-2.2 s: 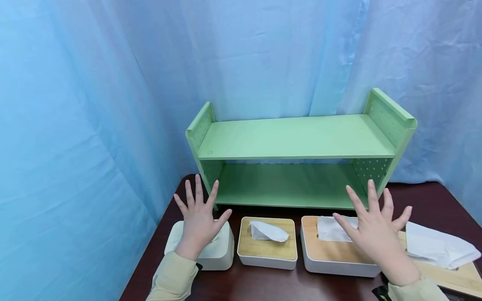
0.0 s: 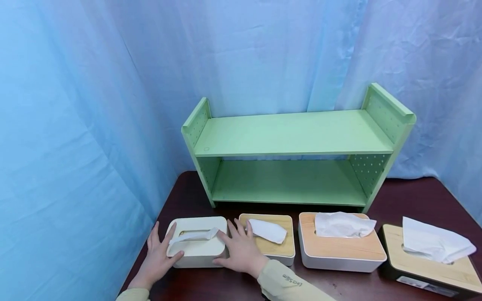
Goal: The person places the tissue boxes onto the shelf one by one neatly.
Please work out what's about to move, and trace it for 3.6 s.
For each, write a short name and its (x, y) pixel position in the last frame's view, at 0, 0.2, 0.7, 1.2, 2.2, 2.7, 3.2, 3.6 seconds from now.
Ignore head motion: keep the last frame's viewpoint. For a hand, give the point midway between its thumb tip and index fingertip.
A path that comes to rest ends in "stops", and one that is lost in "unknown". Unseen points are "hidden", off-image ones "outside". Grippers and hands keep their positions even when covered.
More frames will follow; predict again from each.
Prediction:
all-white tissue box: (198, 241) (198, 241) (197, 241) (190, 231) (210, 212) (232, 207) (251, 199) (255, 188)
left hand: (187, 235) (188, 238) (188, 241) (181, 233) (198, 217) (216, 213) (231, 205) (234, 195)
right hand: (219, 242) (219, 244) (219, 246) (213, 236) (235, 218) (257, 214) (277, 208) (283, 197)

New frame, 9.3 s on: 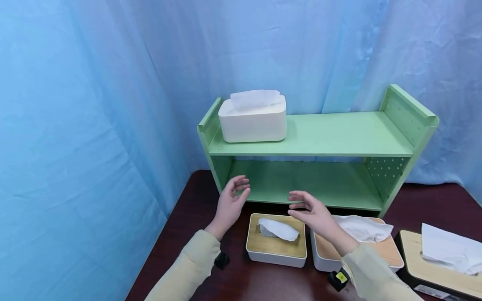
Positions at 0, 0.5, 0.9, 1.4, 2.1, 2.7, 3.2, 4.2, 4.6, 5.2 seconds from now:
white tissue box with yellowish bamboo lid: (276, 239) (276, 239) (276, 239) (277, 240) (276, 239) (274, 238) (270, 235) (271, 205) (284, 201) (302, 176)

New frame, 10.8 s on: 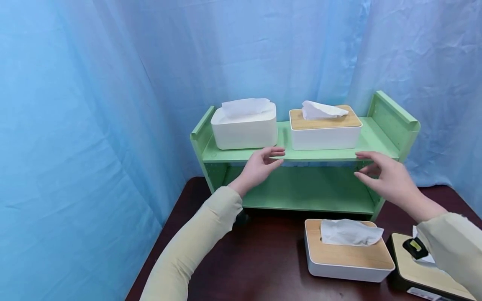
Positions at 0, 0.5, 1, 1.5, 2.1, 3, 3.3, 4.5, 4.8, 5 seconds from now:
white tissue box with orange wooden lid: (348, 249) (348, 249) (348, 249) (348, 249) (347, 249) (345, 249) (345, 249) (300, 234) (282, 229) (273, 223)
left hand: (288, 156) (285, 182) (287, 204) (296, 217) (321, 244) (326, 247) (326, 248) (280, 234) (264, 231) (255, 227)
right hand: (358, 165) (357, 197) (361, 221) (365, 231) (366, 238) (364, 245) (364, 245) (320, 236) (303, 230) (294, 225)

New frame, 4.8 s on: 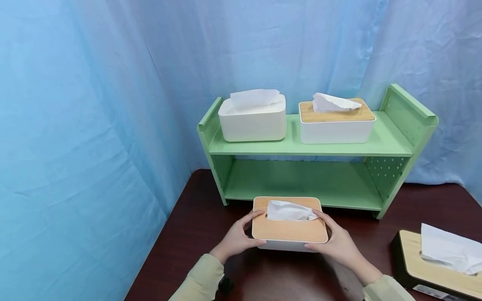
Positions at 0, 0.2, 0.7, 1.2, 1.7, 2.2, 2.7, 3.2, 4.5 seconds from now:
white tissue box with orange wooden lid: (288, 223) (279, 217) (265, 206) (261, 199) (260, 192) (260, 187) (260, 186) (260, 186) (257, 171)
left hand: (270, 225) (261, 220) (248, 209) (245, 201) (243, 191) (243, 185) (239, 187) (250, 205) (251, 186)
right hand: (310, 225) (301, 220) (287, 208) (281, 201) (281, 190) (281, 185) (289, 189) (285, 212) (278, 194)

